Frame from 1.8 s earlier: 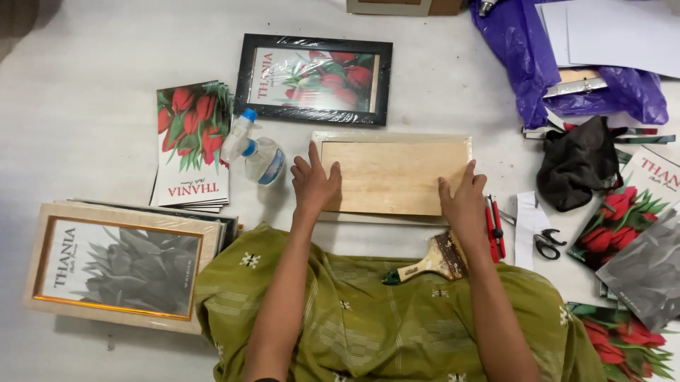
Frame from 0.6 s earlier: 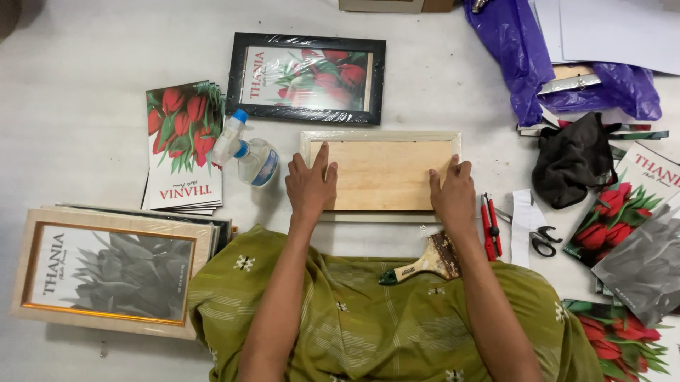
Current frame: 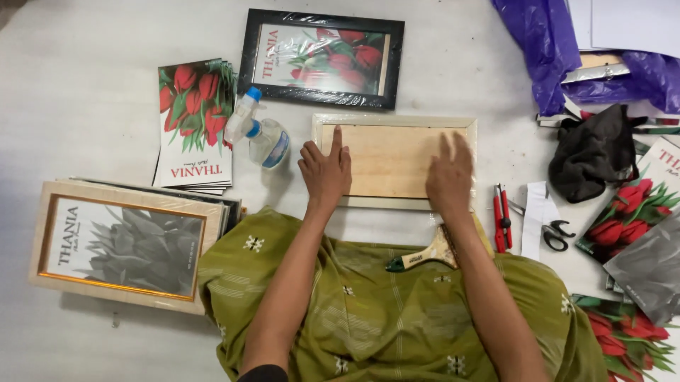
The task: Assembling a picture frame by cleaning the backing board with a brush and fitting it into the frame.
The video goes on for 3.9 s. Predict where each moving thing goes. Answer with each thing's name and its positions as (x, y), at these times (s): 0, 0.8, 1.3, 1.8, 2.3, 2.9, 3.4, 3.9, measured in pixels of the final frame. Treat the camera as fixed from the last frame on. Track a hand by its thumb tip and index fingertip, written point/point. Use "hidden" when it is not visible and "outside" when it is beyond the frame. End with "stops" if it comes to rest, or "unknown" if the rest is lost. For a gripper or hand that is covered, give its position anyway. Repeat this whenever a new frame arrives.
left hand: (348, 149)/(338, 129) (353, 151)/(343, 139) (352, 156)/(340, 140) (378, 206)/(389, 177) (393, 199)/(395, 173) (397, 195)/(389, 174) (392, 199)/(393, 180) (401, 198)/(406, 186)
right hand: (432, 159)/(443, 139) (408, 157)/(420, 146) (403, 170)/(418, 156) (437, 198)/(448, 173) (432, 201)/(439, 168) (415, 199)/(430, 166) (476, 168)/(476, 165) (457, 172)/(455, 175)

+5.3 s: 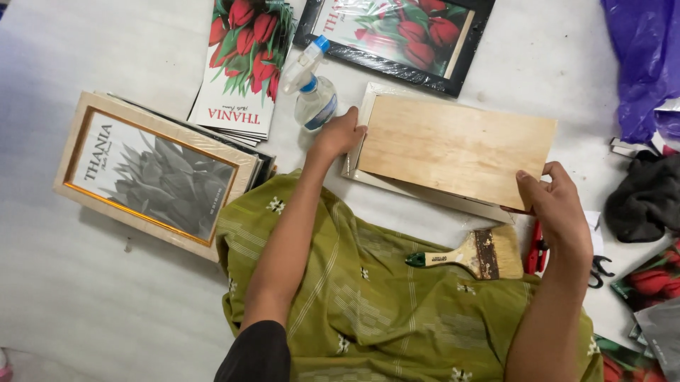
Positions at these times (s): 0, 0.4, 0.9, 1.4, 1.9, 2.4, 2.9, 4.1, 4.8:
plywood backing board: (455, 152) (447, 151) (444, 153) (442, 148) (440, 147) (437, 143) (436, 141) (442, 144) (447, 146)
left hand: (364, 130)/(353, 124) (387, 142)/(355, 118) (387, 144)/(358, 123) (389, 171)/(355, 121) (383, 175)/(353, 120) (382, 171)/(353, 123) (384, 167)/(352, 120) (384, 172)/(358, 120) (380, 159)/(366, 115)
right hand: (522, 176)/(524, 177) (511, 178)/(518, 188) (502, 178)/(523, 171) (472, 194)/(520, 167) (473, 198)/(516, 164) (469, 193)/(513, 161) (465, 181)/(512, 159) (517, 169)/(515, 168) (514, 169)/(516, 170)

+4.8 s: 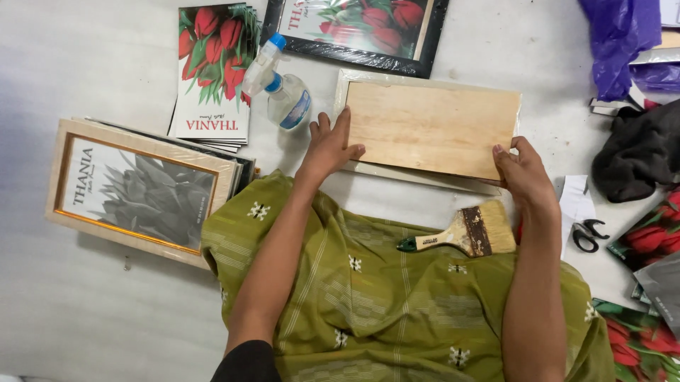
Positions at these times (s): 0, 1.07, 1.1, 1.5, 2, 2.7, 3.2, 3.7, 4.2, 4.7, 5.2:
plywood backing board: (430, 132) (431, 127) (432, 128) (426, 124) (424, 127) (425, 127) (437, 125) (544, 132) (553, 150) (541, 147) (534, 141)
left hand: (365, 151)/(346, 109) (379, 141)/(354, 107) (380, 141)/(355, 107) (379, 148)/(353, 105) (374, 158)/(354, 109) (388, 119)/(379, 86) (393, 111)/(380, 82) (402, 111)/(402, 96) (434, 149)/(430, 132) (434, 153)/(425, 131) (430, 146)/(414, 125)
right hand: (501, 148)/(504, 149) (480, 146)/(497, 144) (478, 147)/(498, 144) (457, 168)/(494, 141) (455, 174)/(488, 139) (489, 139)/(502, 139) (500, 130)/(517, 115) (634, 163)/(657, 140) (652, 166)/outside (632, 156)/(669, 157) (610, 152)/(637, 153)

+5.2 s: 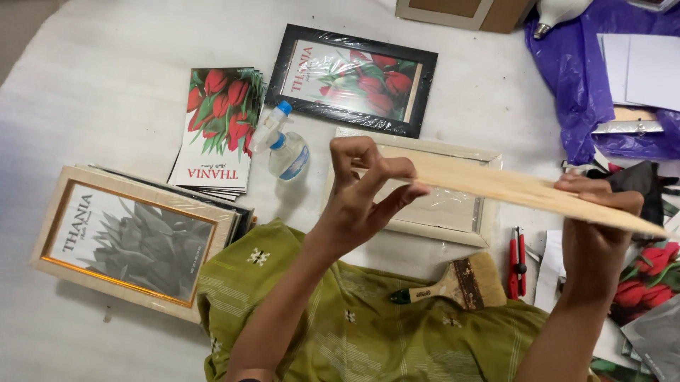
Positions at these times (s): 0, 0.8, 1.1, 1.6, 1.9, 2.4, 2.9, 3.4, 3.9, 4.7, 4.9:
plywood backing board: (508, 188) (386, 109) (441, 178) (431, 214) (457, 158) (407, 179) (455, 155) (456, 193) (529, 163) (459, 202) (478, 207)
left hand: (425, 190)/(412, 172) (378, 141)/(362, 132) (393, 184)/(401, 166) (385, 175)/(383, 151) (349, 144)/(336, 131) (312, 138)/(345, 111) (345, 136)/(358, 140) (344, 171)/(322, 164) (369, 190)/(334, 164) (342, 193)/(327, 161) (341, 192)/(328, 161)
right hand: (569, 199)/(590, 200) (458, 198)/(451, 190) (581, 194)/(553, 172) (513, 205)/(500, 199) (535, 200)/(539, 183) (497, 207)/(488, 195) (533, 187)/(540, 174) (524, 191)/(533, 175) (594, 198)/(604, 185) (520, 197)/(525, 182) (543, 203)/(547, 188)

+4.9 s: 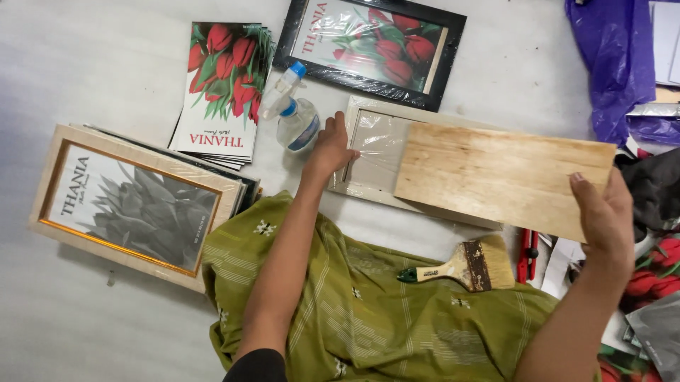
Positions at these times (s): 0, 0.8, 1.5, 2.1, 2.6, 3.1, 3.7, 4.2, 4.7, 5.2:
plywood backing board: (503, 180) (481, 174) (481, 170) (483, 170) (479, 170) (477, 170) (468, 169) (458, 176) (456, 172) (488, 180)
left hand: (353, 156)/(340, 120) (344, 136)/(340, 128) (365, 150)/(348, 118) (365, 151)/(349, 120) (369, 148)/(346, 117) (394, 127)/(355, 96) (396, 123)/(358, 96) (393, 122)/(360, 96) (391, 120)/(360, 93) (380, 134)/(373, 99)
right hand: (578, 181)/(585, 164) (549, 172)/(552, 161) (550, 171)/(552, 159) (548, 170)/(550, 151) (545, 171)/(545, 159) (542, 171)/(543, 154) (532, 170)/(533, 158) (518, 185)/(522, 189) (517, 177)/(518, 181) (558, 177)/(561, 188)

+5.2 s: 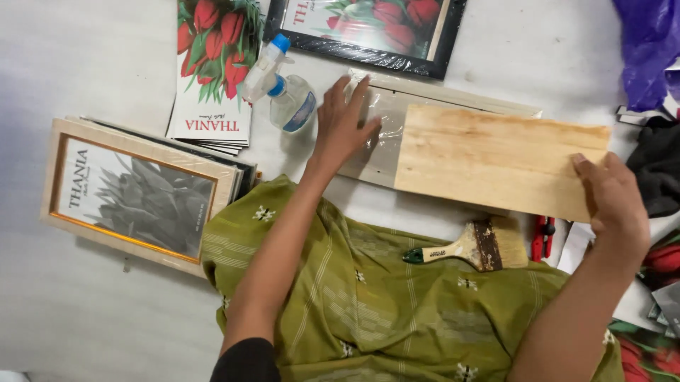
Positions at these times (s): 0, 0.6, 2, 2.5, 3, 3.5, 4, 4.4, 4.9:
plywood backing board: (501, 161) (526, 149) (516, 143) (518, 144) (513, 148) (464, 152) (470, 149) (484, 151) (487, 151)
left hand: (378, 117)/(367, 79) (374, 86)/(382, 81) (372, 100)/(374, 86) (365, 94)/(373, 90) (373, 94)/(377, 90) (364, 87)/(362, 84) (348, 153)/(319, 121) (351, 152)/(330, 119) (349, 138)/(327, 106)
right hand: (584, 155)/(587, 168) (606, 151)/(614, 153) (591, 146)/(593, 143) (591, 146)/(593, 144) (586, 148)/(589, 145) (532, 145)/(533, 147) (537, 146)/(539, 143) (556, 148)/(557, 146) (558, 146)/(560, 146)

